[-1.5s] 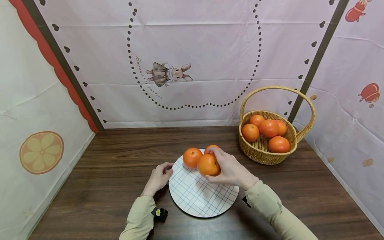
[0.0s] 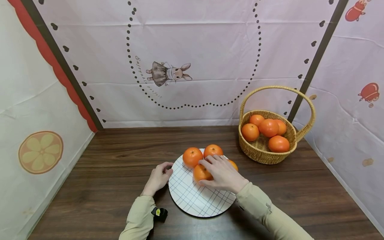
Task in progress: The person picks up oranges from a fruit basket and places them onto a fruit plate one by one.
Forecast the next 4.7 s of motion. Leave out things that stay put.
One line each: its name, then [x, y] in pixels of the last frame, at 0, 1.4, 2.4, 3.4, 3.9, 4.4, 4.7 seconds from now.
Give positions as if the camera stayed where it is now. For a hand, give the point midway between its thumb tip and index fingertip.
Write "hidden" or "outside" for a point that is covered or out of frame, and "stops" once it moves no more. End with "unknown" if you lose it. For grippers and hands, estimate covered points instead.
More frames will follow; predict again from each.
deep-colored orange: [279, 145] [279, 145] [277, 144] [274, 144] [274, 143] [270, 140] [268, 137]
right hand: [191, 172] [231, 135] [266, 139] [261, 139] [261, 138] [258, 131] [256, 127]

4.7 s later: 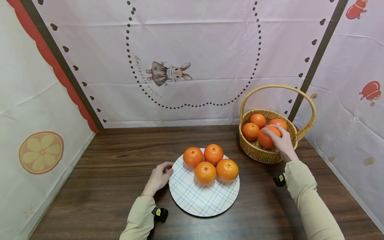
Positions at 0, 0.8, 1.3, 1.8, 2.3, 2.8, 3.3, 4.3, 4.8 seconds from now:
deep-colored orange: [269, 137] [252, 135] [230, 138] [214, 144] [200, 150] [190, 156] [184, 164] [181, 175] [181, 176]
right hand: [257, 127] [245, 124] [219, 132] [202, 140] [187, 148] [177, 157] [173, 165] [169, 175] [168, 177]

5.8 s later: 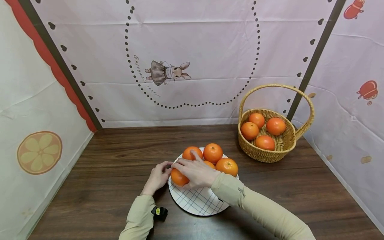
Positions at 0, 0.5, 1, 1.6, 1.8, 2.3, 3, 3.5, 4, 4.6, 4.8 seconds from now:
large reddish orange: [265, 143] [265, 143] [265, 143] [265, 143] [265, 143] [263, 142] [263, 142] [263, 142] [267, 137] [268, 133] [266, 133]
right hand: [169, 176] [169, 176] [192, 149] [256, 126] [255, 128] [252, 134] [249, 138] [249, 138] [255, 131] [255, 126] [253, 127]

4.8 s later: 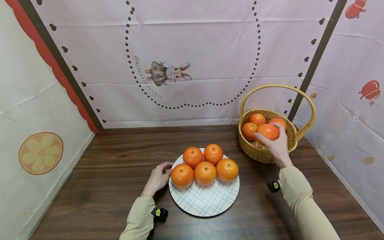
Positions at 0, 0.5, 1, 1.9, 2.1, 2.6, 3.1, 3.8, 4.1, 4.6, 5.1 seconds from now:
large reddish orange: [267, 134] [251, 140] [235, 148] [215, 161] [215, 162] [214, 168] [211, 172] [209, 176] [207, 178] [204, 183] [201, 188]
right hand: [254, 128] [240, 132] [225, 141] [203, 161] [203, 161] [199, 169] [201, 172] [198, 177] [194, 181] [193, 184] [190, 189]

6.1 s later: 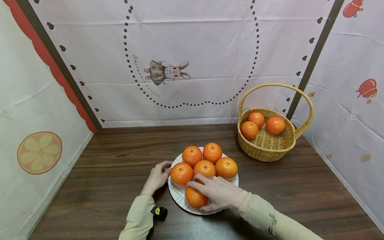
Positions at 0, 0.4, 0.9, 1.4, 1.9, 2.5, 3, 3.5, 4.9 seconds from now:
right hand: [187, 196] [185, 196] [184, 195] [185, 196] [189, 180] [238, 121] [241, 120] [237, 126] [237, 132]

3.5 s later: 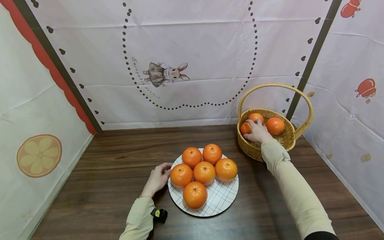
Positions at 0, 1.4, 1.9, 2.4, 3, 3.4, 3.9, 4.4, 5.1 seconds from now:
bright orange: [248, 130] [248, 133] [249, 132] [252, 129] [250, 128] [249, 133] [245, 143] [236, 157] [228, 172]
right hand: [237, 127] [237, 133] [236, 131] [240, 125] [241, 125] [240, 130] [235, 140] [225, 154] [215, 171]

